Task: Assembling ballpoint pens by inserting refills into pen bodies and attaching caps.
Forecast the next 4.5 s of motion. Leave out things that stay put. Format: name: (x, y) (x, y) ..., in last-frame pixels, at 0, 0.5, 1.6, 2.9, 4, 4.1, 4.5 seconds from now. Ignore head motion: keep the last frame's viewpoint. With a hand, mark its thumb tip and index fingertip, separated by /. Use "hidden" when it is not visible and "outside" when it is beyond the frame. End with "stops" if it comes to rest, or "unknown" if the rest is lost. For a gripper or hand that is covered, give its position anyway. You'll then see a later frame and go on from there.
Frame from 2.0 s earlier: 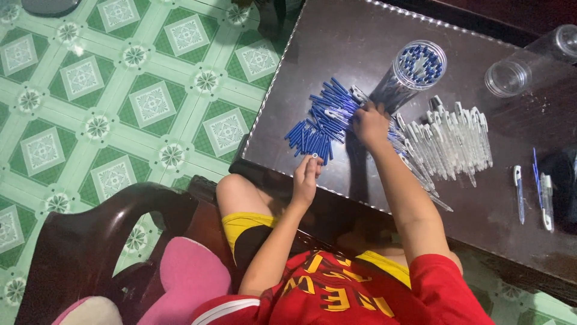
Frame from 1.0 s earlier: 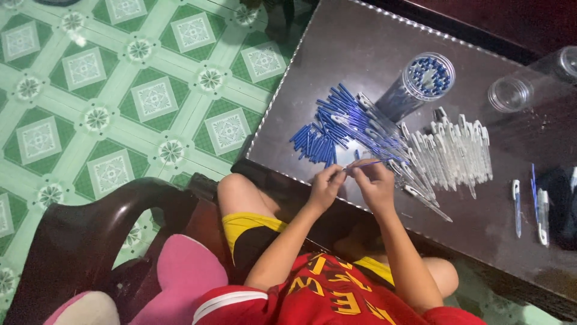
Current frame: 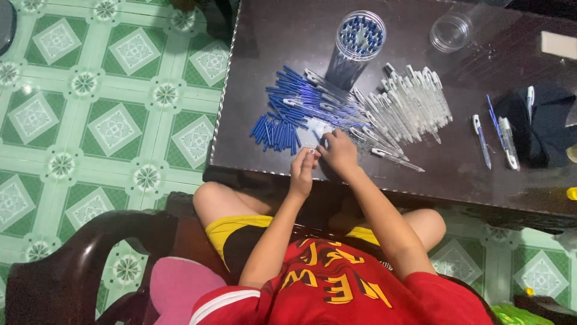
clear pen body with white clip: (311, 154) (311, 156) (316, 191) (327, 173) (332, 169) (334, 164) (340, 162)
short blue plastic tube: (318, 138) (330, 134) (316, 166) (390, 138) (353, 155) (349, 156) hidden
left hand: (310, 152)/(319, 158) (313, 154)/(322, 141) (324, 172)/(327, 166) (329, 173)/(345, 161) (330, 171)/(345, 156) (332, 169)/(343, 154) (339, 164)/(347, 160)
right hand: (320, 147)/(325, 140) (341, 143)/(337, 134) (325, 165)/(321, 163) (421, 117)/(405, 119) (363, 138)/(361, 146) (351, 143)/(351, 152) (355, 154)/(345, 140)

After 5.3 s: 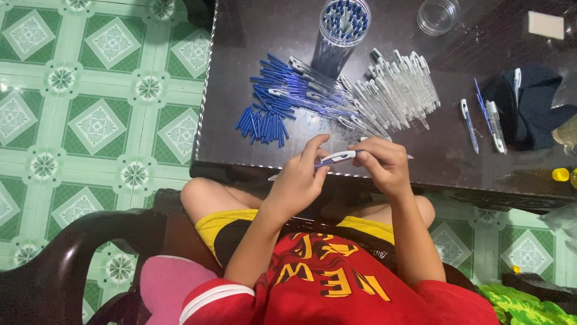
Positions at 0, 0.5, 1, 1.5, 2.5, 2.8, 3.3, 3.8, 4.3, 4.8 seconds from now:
clear pen body with white clip: (323, 162) (326, 162) (358, 10) hidden hidden hidden hidden hidden hidden hidden
clear pen body with white clip: hidden hidden hidden hidden (302, 141) (289, 163) (290, 148) (302, 147) (311, 149) (299, 152)
left hand: (326, 170)/(329, 138) (328, 170)/(333, 139) (296, 147)/(295, 138) (279, 145)/(270, 137) (304, 146)/(300, 135) (284, 144)/(293, 142) (292, 147)/(299, 141) (304, 146)/(309, 139) (315, 149)/(319, 137) (300, 150)/(307, 147)
right hand: (359, 152)/(348, 152) (357, 156)/(345, 149) outside (382, 8)/outside (322, 161)/(328, 162) (316, 132)/(316, 120) (317, 121)/(319, 118) (344, 96)/(345, 101) (315, 131)/(318, 134) (320, 106)/(319, 103)

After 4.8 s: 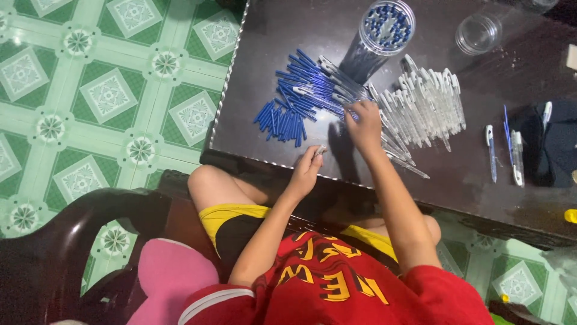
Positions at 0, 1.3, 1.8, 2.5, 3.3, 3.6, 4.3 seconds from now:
clear pen body with white clip: (317, 154) (302, 143) (324, 154) (325, 164) (324, 172) (326, 174) (300, 162)
thin blue ink refill: hidden (329, 96) (367, 129) (353, 154) (346, 166) (343, 171) hidden
left hand: (319, 153)/(327, 150) (302, 145)/(305, 131) (324, 158)/(331, 138) (324, 169)/(340, 153) (321, 175)/(343, 162) (324, 178)/(342, 167) (305, 160)/(310, 159)
right hand: (344, 110)/(344, 107) (328, 85)/(330, 78) (349, 126)/(338, 134) (366, 153)/(360, 154) (358, 166)/(361, 167) (344, 157)/(337, 155) (313, 128)/(315, 124)

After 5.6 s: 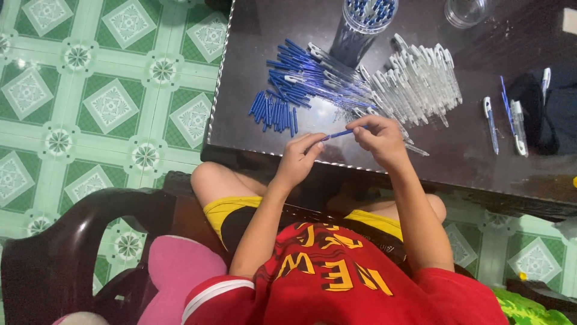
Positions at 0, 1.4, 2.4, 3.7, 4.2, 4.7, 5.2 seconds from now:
short blue plastic tube: (342, 134) (329, 145) hidden hidden hidden hidden hidden
clear pen body with white clip: hidden hidden hidden hidden (293, 133) (306, 136) (324, 141)
left hand: (321, 141)/(330, 136) (319, 156)/(331, 143) (298, 141)/(300, 137) (319, 138)/(312, 125) (297, 133)/(301, 127) (311, 138)/(312, 128) (331, 144)/(329, 130)
right hand: (354, 129)/(350, 123) (330, 136)/(336, 145) unknown

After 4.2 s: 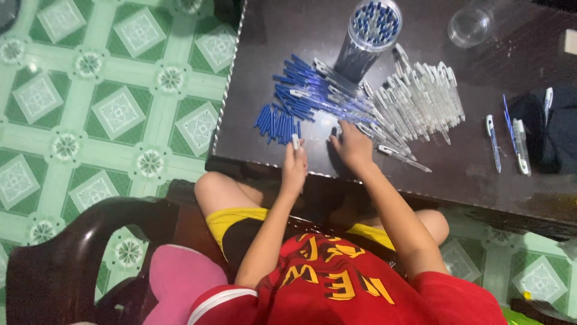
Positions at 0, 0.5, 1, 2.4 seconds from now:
clear pen body with white clip: (296, 145) (309, 149) (326, 154) (307, 108)
left hand: (300, 146)/(304, 140) (313, 150)/(314, 141) (333, 158)/(331, 144) (311, 112)/(308, 96)
right hand: (332, 136)/(338, 122) (347, 116)/(349, 115) (331, 131)/(330, 134) (343, 112)/(346, 114)

